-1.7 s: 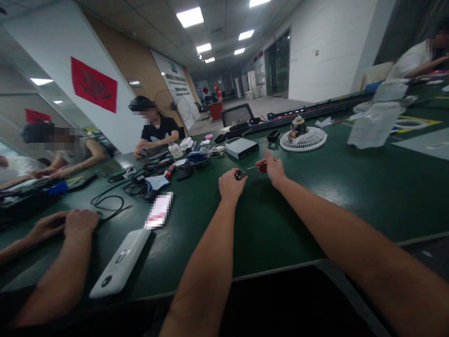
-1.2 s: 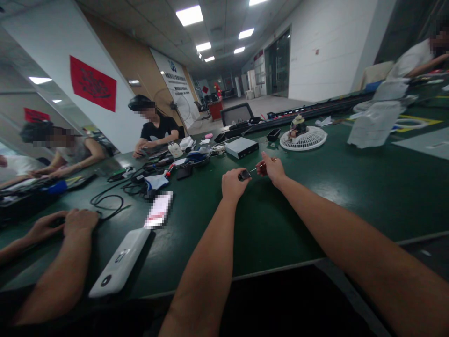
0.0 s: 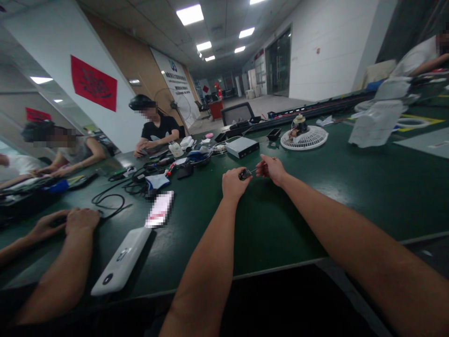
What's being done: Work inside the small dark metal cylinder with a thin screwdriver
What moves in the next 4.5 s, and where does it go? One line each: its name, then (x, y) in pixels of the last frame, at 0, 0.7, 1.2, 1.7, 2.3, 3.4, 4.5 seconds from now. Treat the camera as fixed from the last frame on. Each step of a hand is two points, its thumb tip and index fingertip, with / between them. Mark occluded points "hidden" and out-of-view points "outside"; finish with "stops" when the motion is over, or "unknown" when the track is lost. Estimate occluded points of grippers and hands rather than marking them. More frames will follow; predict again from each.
right hand: (260, 155)/(258, 166) (258, 154)/(257, 167) (252, 171)/(255, 172) (254, 178)/(253, 172) (251, 173)/(255, 166) (265, 148)/(258, 165) (258, 153)/(256, 169)

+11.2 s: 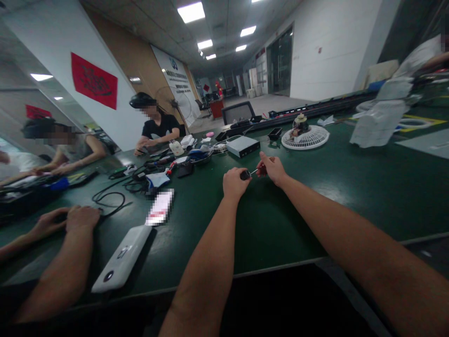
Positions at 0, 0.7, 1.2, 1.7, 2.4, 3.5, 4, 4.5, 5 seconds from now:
left hand: (250, 179)/(247, 171) (248, 178)/(246, 170) (248, 177)/(247, 168) (241, 175)/(246, 168) (244, 172)/(241, 163) (245, 177)/(247, 168) (243, 177)/(246, 169) (243, 178)/(246, 169) (247, 177)/(248, 169)
right hand: (259, 150)/(258, 167) (257, 151)/(257, 167) (258, 151)/(257, 165) (267, 146)/(265, 160) (258, 152)/(256, 163) (255, 153)/(255, 170) (254, 171)/(256, 172) (259, 175)/(255, 171) (251, 173)/(256, 166)

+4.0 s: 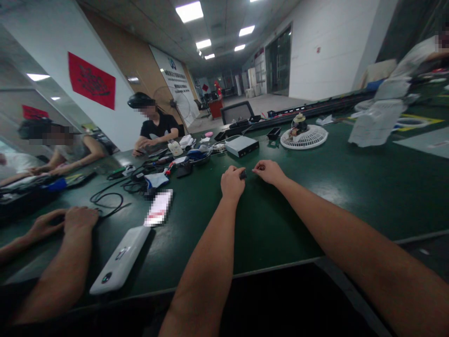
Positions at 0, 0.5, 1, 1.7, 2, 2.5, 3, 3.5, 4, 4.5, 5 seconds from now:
right hand: (254, 171)/(255, 172) (258, 174)/(254, 171) (250, 173)/(255, 166) (249, 174)/(254, 169) (249, 173)/(254, 170) (249, 173)/(253, 170) (249, 164)/(250, 166) (267, 144)/(259, 162) (263, 147)/(256, 164) stops

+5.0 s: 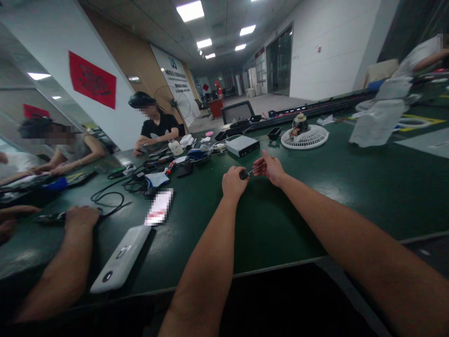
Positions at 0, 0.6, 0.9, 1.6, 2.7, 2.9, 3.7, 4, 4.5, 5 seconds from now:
right hand: (264, 146)/(256, 163) (264, 147)/(258, 161) (263, 147)/(256, 162) (263, 147)/(258, 162) (258, 151)/(258, 164) (255, 153)/(257, 164) (252, 154)/(253, 166) (249, 159)/(252, 169) (253, 157)/(256, 169) (250, 168)/(256, 176)

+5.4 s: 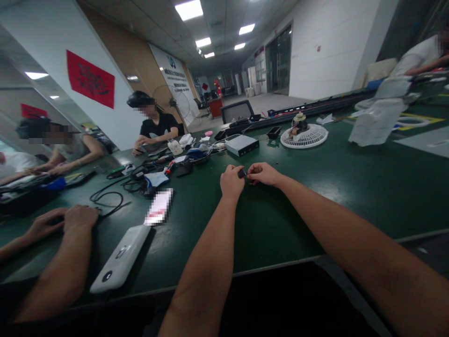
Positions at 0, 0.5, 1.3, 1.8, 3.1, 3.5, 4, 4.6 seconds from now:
right hand: (245, 178)/(249, 175) (252, 182)/(250, 174) (250, 171)/(256, 164) (249, 173)/(254, 169) (261, 147)/(257, 164) stops

